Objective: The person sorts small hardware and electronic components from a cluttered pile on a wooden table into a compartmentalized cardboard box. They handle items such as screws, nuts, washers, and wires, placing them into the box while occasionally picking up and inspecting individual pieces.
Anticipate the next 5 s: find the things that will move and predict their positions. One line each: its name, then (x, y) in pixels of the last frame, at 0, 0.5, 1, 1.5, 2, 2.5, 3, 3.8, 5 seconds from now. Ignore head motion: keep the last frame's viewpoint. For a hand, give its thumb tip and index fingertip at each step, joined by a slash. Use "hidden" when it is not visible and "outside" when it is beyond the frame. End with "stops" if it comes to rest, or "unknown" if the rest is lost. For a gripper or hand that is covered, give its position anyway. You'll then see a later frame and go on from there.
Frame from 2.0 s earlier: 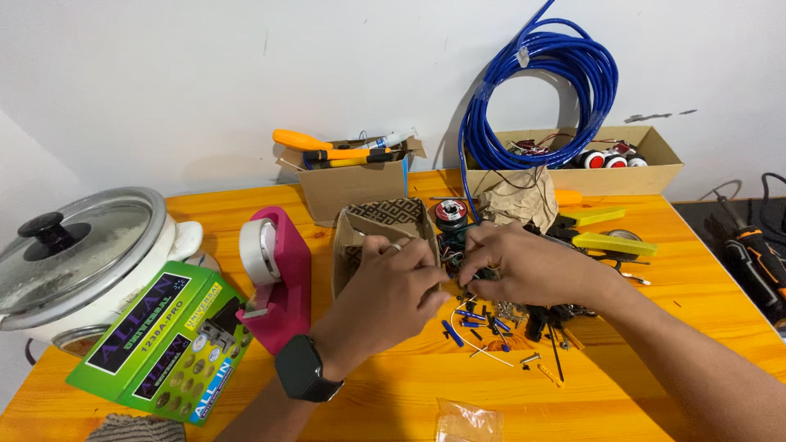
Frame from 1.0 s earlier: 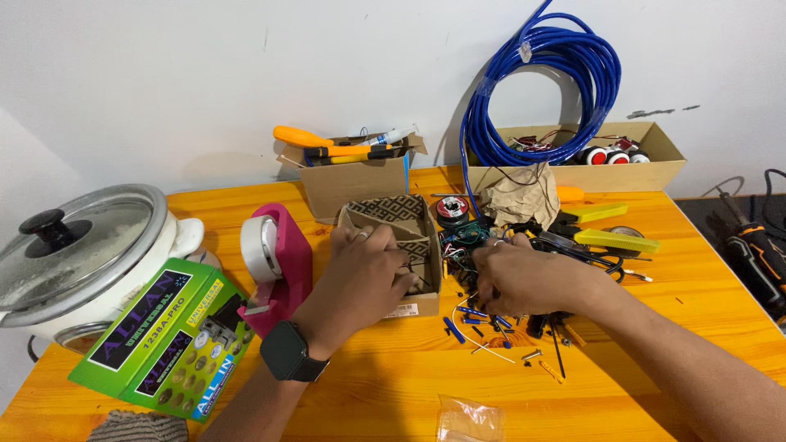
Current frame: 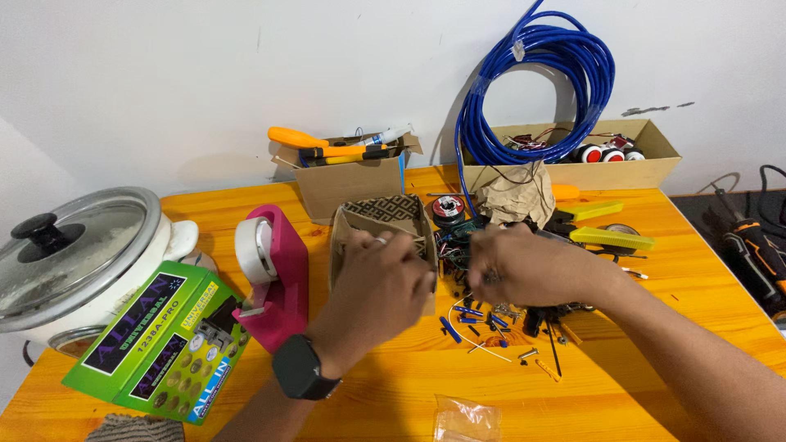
left hand: (430, 281)/(418, 287) (368, 260)/(358, 263) (366, 268)/(359, 255) (431, 279)/(422, 282) (444, 274)/(430, 271) (368, 279)/(350, 281) (379, 275)/(367, 270) (419, 272)/(413, 270) (440, 284)/(426, 274)
right hand: (480, 300)/(478, 294) (495, 320)/(499, 322) (493, 308)/(502, 309) (484, 300)/(487, 298) (449, 263)/(443, 268) (475, 269)/(462, 260) (464, 300)/(463, 296) (495, 294)/(468, 294) (456, 268)/(456, 263)

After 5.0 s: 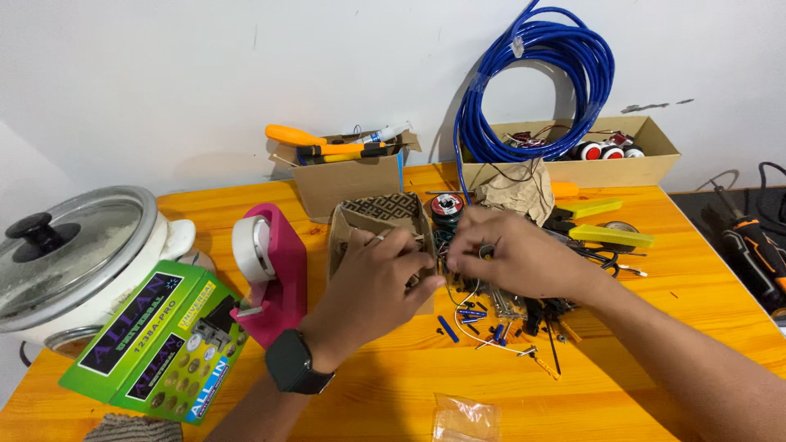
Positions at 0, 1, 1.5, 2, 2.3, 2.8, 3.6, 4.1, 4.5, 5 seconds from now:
compartmentalized cardboard box: (381, 239) (385, 241) (430, 244) stops
black plastic piece: hidden (547, 234) (547, 234) (547, 234) (547, 234) (548, 244) (532, 219) (516, 203) (453, 191) hidden
small black clip: hidden hidden hidden hidden hidden hidden hidden hidden (503, 229) (484, 215)
left hand: (439, 285)/(424, 275) (396, 261)/(390, 253) (429, 275)/(424, 270) (433, 285)/(424, 284) (433, 284)/(426, 283) (427, 282)/(427, 275) (502, 244)/(501, 204) (494, 227)/(495, 213) (436, 202)/(443, 191) (472, 216)/(489, 204)
right hand: (455, 268)/(455, 263) (560, 230)/(546, 219) (544, 249)/(529, 237) (542, 255)/(528, 238) (546, 252)/(529, 238) (536, 259)/(526, 241) (532, 224)/(524, 210) (521, 229)/(508, 205) (515, 237)/(510, 227) (494, 228)/(487, 233)

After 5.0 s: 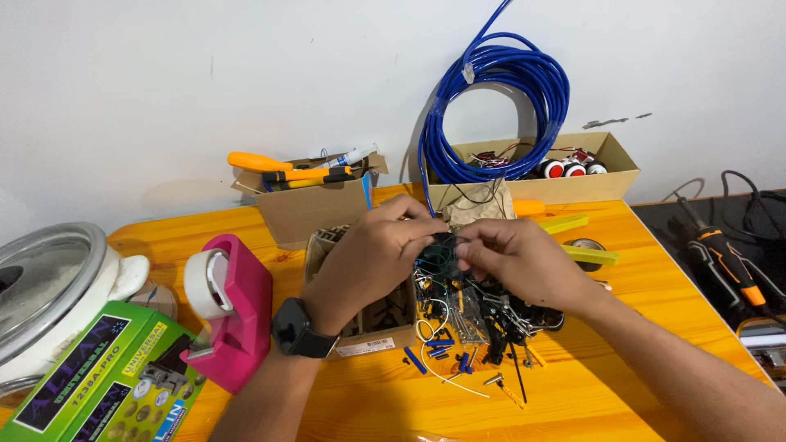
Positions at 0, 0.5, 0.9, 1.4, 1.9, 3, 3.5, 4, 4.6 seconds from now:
small black clip: (447, 238) (389, 232) (380, 232) hidden hidden hidden hidden hidden hidden
black plastic piece: hidden hidden hidden (493, 265) (461, 253) (392, 242) hidden hidden hidden
black plastic piece: hidden hidden hidden hidden hidden (491, 301) (474, 277) (437, 242) (379, 243)
left hand: (432, 242)/(448, 229) (370, 232)/(389, 221) (373, 239)/(378, 229) (372, 223)/(374, 219) (472, 272)/(465, 240) (389, 239)/(392, 234) (443, 257)/(446, 244) (424, 249)/(428, 236) (368, 238)/(376, 231)
right hand: (459, 251)/(454, 255) (488, 234)/(481, 214) (489, 288)/(494, 278) (514, 281)/(510, 275) (481, 249)/(474, 238) (494, 325)/(476, 297) (481, 278)/(472, 266) (474, 250)/(467, 244) (451, 273)/(442, 257)

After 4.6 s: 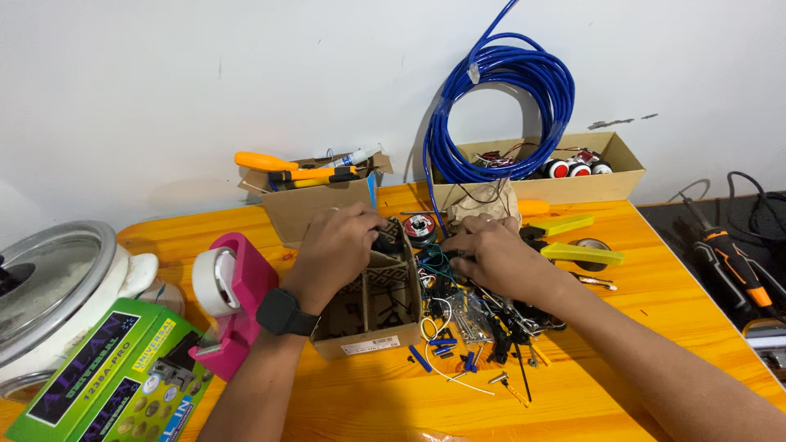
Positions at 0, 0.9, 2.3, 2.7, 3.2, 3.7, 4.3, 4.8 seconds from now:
flat black plastic strip: hidden (438, 227) (399, 226) (390, 230) hidden hidden hidden hidden
white cable tie: hidden hidden hidden hidden (478, 261) (483, 262) (438, 224) (435, 226)
left hand: (374, 232)/(382, 225) (436, 241)/(438, 213) (383, 230)/(388, 221) (389, 234)/(392, 222) (446, 258)/(446, 235) (449, 248)/(446, 243) (425, 225)/(421, 242) (416, 199)/(408, 241)
right hand: (456, 268)/(447, 252) (480, 223)/(473, 207) (447, 295)/(431, 290) (452, 290)/(447, 279) (456, 250)/(454, 244) (464, 250)/(460, 246) (485, 202)/(476, 215) (449, 269)/(430, 240)

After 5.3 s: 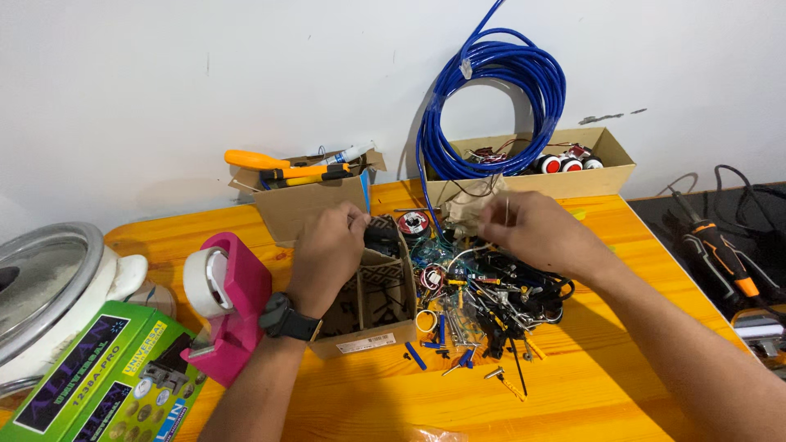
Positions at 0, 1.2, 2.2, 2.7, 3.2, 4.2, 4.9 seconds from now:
black plastic clip: hidden hidden (461, 263) (434, 237) (380, 241) hidden hidden
black plastic connector: hidden hidden hidden hidden hidden (487, 265) (416, 251)
left hand: (366, 215)/(361, 223) (480, 334)/(478, 325) (454, 270)/(450, 269) (420, 243)/(419, 237) (393, 242)/(386, 228) (490, 281)/(476, 261) (442, 241)/(438, 231)
right hand: (481, 233)/(486, 226) (488, 281)/(484, 279) (474, 264)/(463, 259) (483, 248)/(473, 251) (492, 242)/(483, 246) (499, 269)/(482, 251) (493, 264)/(505, 249)

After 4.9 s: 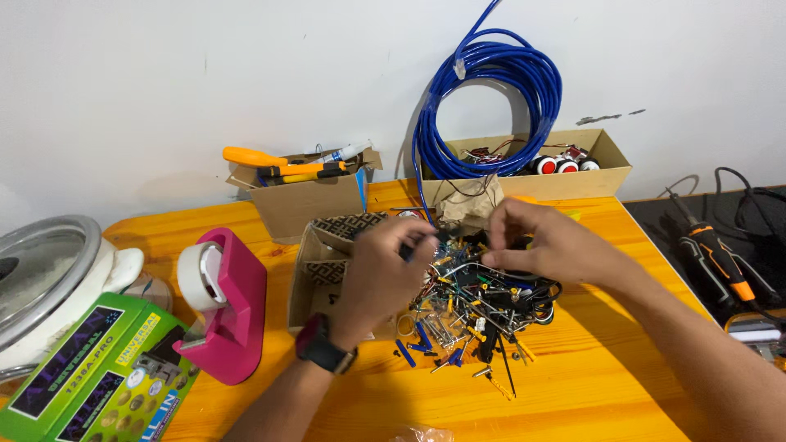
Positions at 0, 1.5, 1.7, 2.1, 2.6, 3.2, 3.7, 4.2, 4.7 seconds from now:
flat black plastic strip: hidden (425, 237) (389, 226) (373, 230) (383, 241) hidden hidden hidden hidden
long black plastic bracket: (488, 345) (488, 345) (488, 345) (495, 336) (486, 331) (453, 253) (385, 238) (374, 234) hidden
left hand: (434, 239)/(431, 230) (421, 247)/(419, 232) (387, 233)/(379, 222) (371, 233)/(363, 224) (399, 243)/(392, 233) (452, 270)/(448, 236) (383, 229)/(382, 211) (383, 240)/(377, 222) (427, 273)/(424, 259)
right hand: (486, 263)/(498, 249) (487, 287)/(470, 264) (490, 333)/(481, 326) (506, 349)/(485, 340) (499, 338)/(485, 329) (468, 260)/(454, 245) (493, 208)/(483, 202) (508, 230)/(504, 227) (480, 282)/(463, 271)

